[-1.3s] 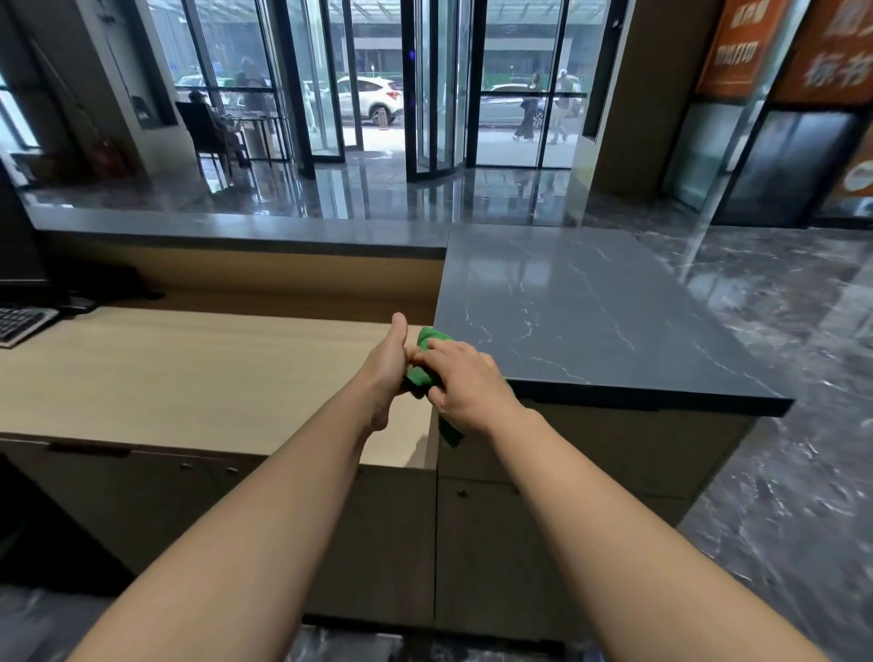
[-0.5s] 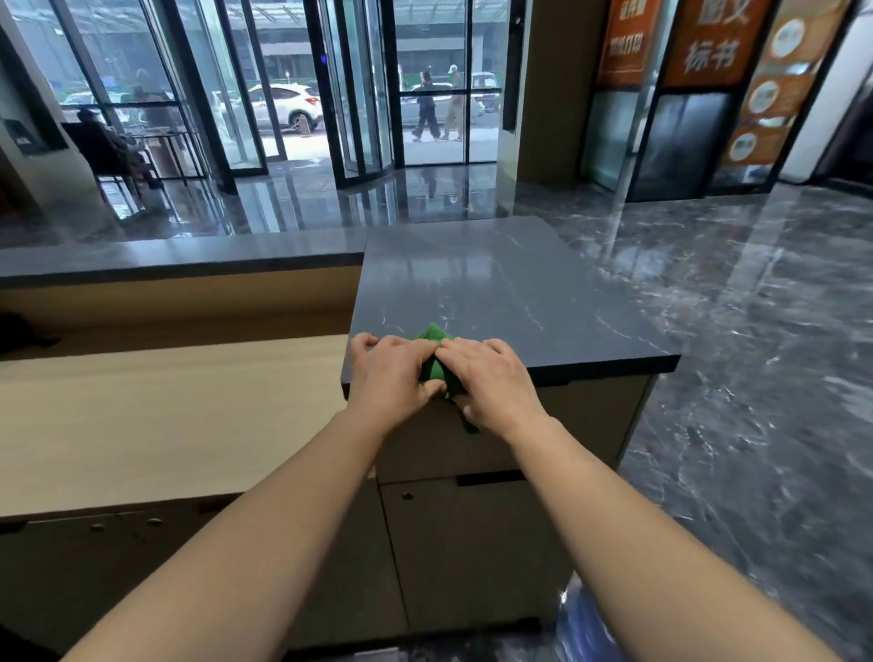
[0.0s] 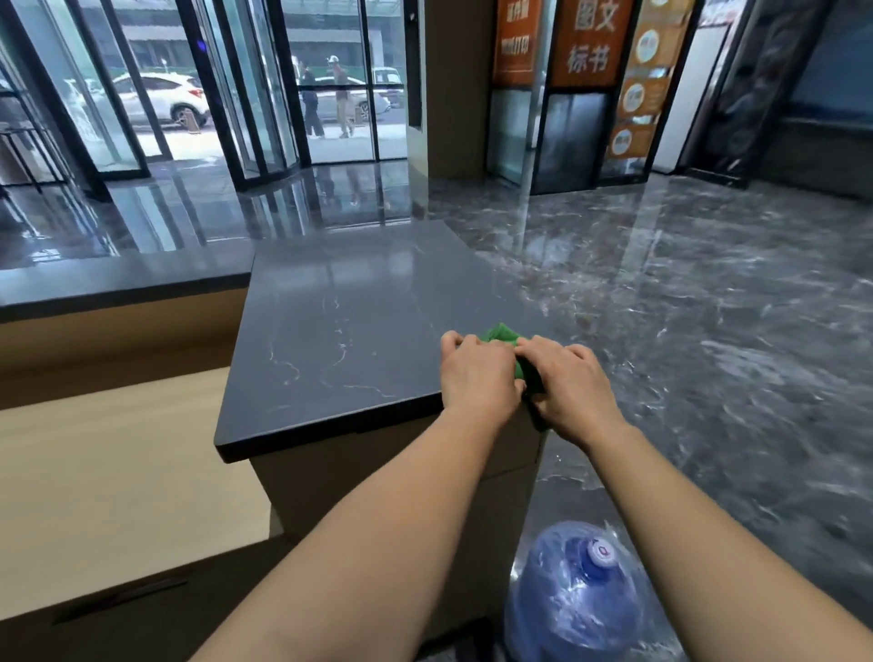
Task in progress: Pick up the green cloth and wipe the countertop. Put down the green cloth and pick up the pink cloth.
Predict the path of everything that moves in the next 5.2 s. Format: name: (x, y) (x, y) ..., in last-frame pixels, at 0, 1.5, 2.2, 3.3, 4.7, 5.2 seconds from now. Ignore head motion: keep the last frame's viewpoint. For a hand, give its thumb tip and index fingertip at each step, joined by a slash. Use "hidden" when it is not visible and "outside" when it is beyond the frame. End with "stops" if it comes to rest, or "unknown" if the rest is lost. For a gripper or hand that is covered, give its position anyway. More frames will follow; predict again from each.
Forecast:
green cloth: (513, 355) (309, 400) (466, 370) outside outside outside
left hand: (518, 372)/(507, 356) (307, 424)/(308, 389) (468, 389)/(460, 372) (862, 370)/(853, 383) outside outside
right hand: (536, 392)/(510, 354) (321, 427)/(304, 392) (492, 401)/(474, 374) outside outside outside

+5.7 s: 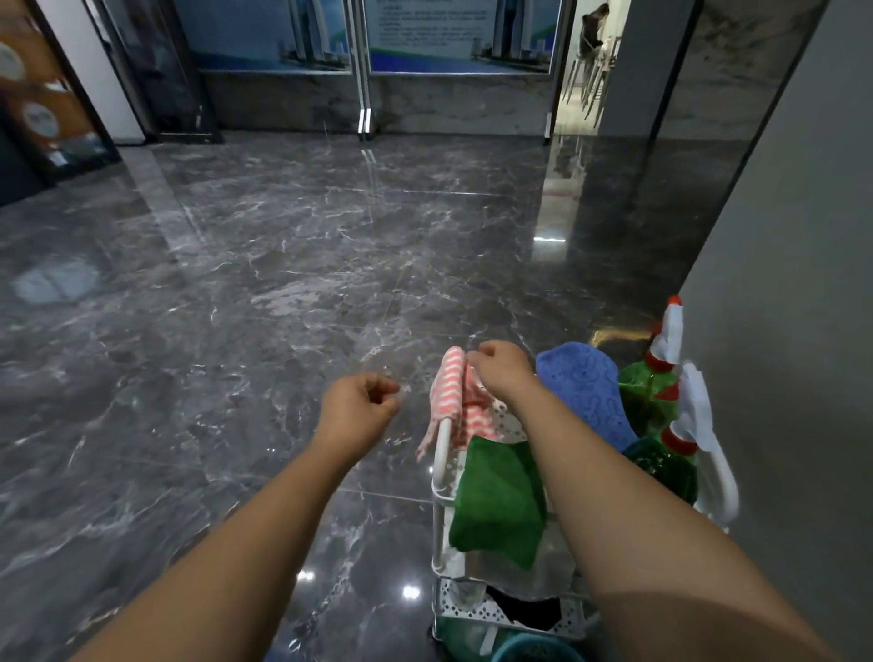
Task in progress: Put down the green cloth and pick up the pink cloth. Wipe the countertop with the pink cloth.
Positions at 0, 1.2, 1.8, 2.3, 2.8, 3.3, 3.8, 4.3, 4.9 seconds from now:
pink and white zigzag cloth: (457, 396) (376, 354) (131, 448) outside hidden hidden hidden hidden hidden
left hand: (395, 398)/(394, 388) (338, 366)/(308, 337) (73, 456)/(69, 431) unknown
right hand: (469, 353)/(466, 364) (357, 299)/(368, 298) (207, 385)/(188, 386) outside unknown

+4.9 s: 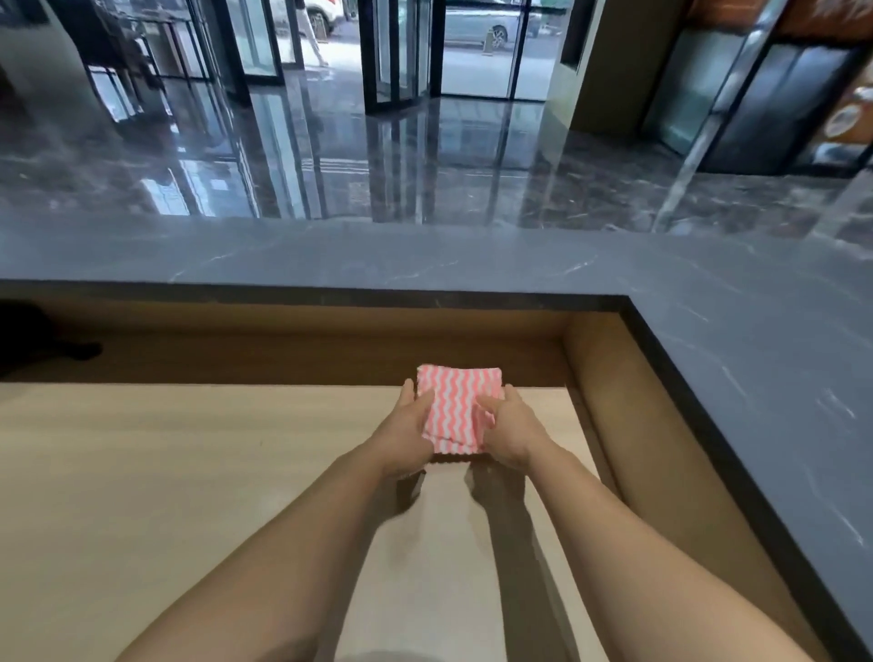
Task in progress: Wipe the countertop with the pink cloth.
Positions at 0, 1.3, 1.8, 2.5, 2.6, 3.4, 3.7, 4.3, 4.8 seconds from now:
pink and white zigzag cloth: (458, 407) (537, 363) (371, 373) (542, 397) (521, 398) (538, 414) (533, 423) (396, 479) (573, 501)
left hand: (428, 441)/(430, 382) (374, 429)/(355, 375) (364, 438)/(322, 379) (373, 510)/(334, 436) (374, 512)/(334, 441) (369, 518)/(331, 438) (370, 518)/(333, 447) (360, 595)/(325, 516) (354, 652)/(324, 528)
right hand: (479, 421)/(476, 401) (504, 365)/(520, 332) (339, 378)/(348, 390) (515, 391)/(529, 381) (492, 393)/(508, 378) (509, 413)/(523, 382) (501, 416)/(520, 389) (353, 488)/(369, 438) (535, 491)/(559, 455)

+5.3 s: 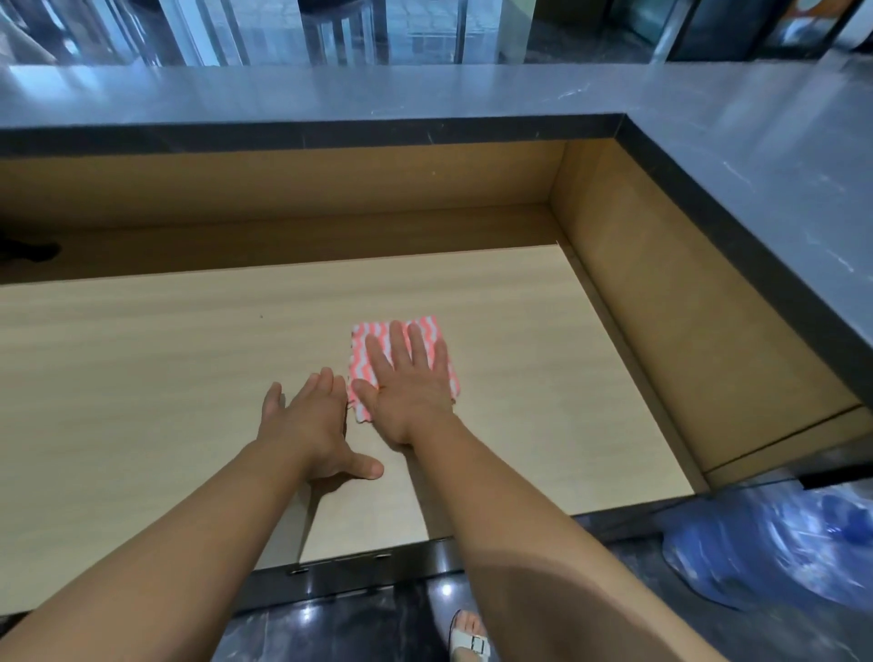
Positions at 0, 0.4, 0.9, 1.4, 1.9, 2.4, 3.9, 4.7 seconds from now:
pink and white zigzag cloth: (401, 367) (548, 356) (530, 380) (389, 422) (601, 403) (466, 445) (428, 486) (207, 494)
left hand: (385, 467)/(341, 377) (384, 468)/(338, 394) (383, 466)/(337, 376) (371, 504)/(336, 445) (372, 505)/(330, 460) (371, 506)/(327, 450) (327, 528)/(304, 490) (14, 516)/(67, 446)
right hand: (356, 376)/(370, 330) (512, 359)/(527, 319) (489, 375)/(515, 337) (344, 437)/(358, 381) (563, 403)/(581, 359) (417, 445)/(447, 392) (380, 510)/(391, 440) (140, 506)/(191, 440)

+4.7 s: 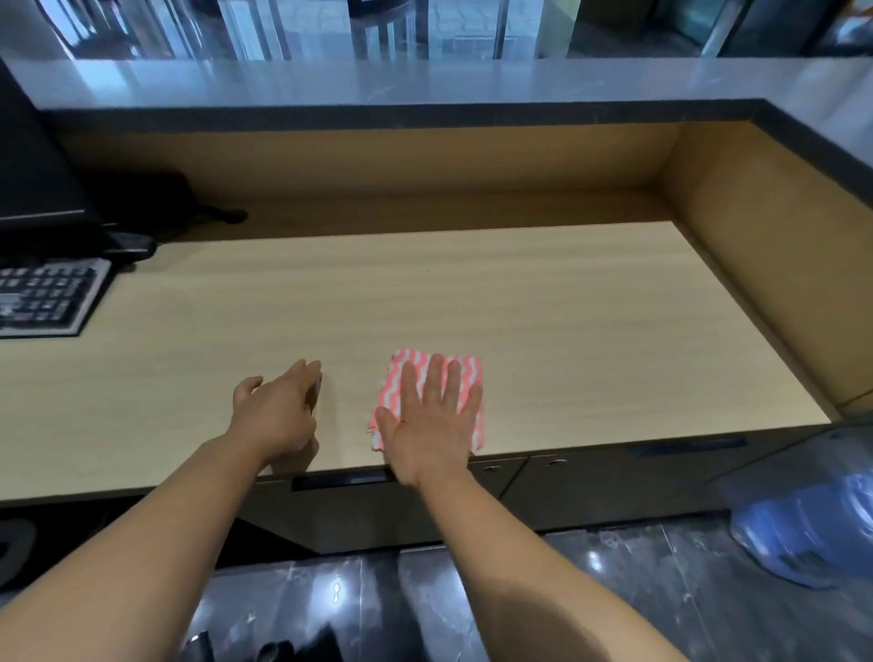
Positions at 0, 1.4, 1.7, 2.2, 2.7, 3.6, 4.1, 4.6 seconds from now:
pink and white zigzag cloth: (430, 399) (383, 358) (531, 336) (475, 320) (411, 302) (379, 270) (490, 248) (444, 240)
left hand: (295, 403)/(315, 357) (300, 402)/(326, 362) (319, 400)/(326, 368) (322, 369)/(303, 379) (357, 344)/(329, 312) (366, 329)/(333, 276) (368, 328)/(333, 297) (346, 292)/(303, 242)
right hand: (384, 403)/(411, 357) (344, 369)/(355, 325) (495, 338)/(515, 305) (438, 318)/(463, 286) (376, 312)/(383, 275) (342, 273)/(357, 243) (461, 253)/(474, 228) (413, 233)/(432, 226)

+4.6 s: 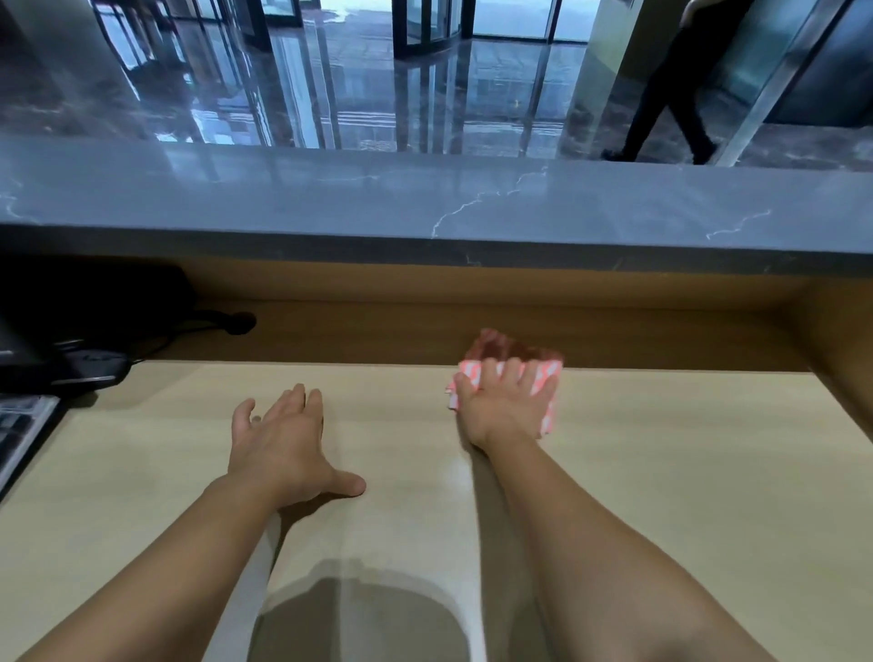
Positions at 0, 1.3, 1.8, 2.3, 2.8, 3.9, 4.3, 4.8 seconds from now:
pink and white zigzag cloth: (506, 382) (406, 343) (479, 334) (320, 341) (239, 388) (130, 495) (224, 458) (380, 418)
left hand: (370, 476)/(318, 383) (365, 481)/(314, 404) (365, 471)/(310, 379) (248, 520)/(187, 422) (220, 552)/(167, 448) outside/(130, 593) outside/(118, 593) outside/(106, 589)
right hand: (466, 374)/(489, 356) (379, 367)/(406, 375) (437, 353)/(457, 302) (278, 360)/(301, 375) (194, 407)/(199, 365) (52, 542)/(81, 464) (162, 488)/(183, 422) (326, 431)/(361, 381)

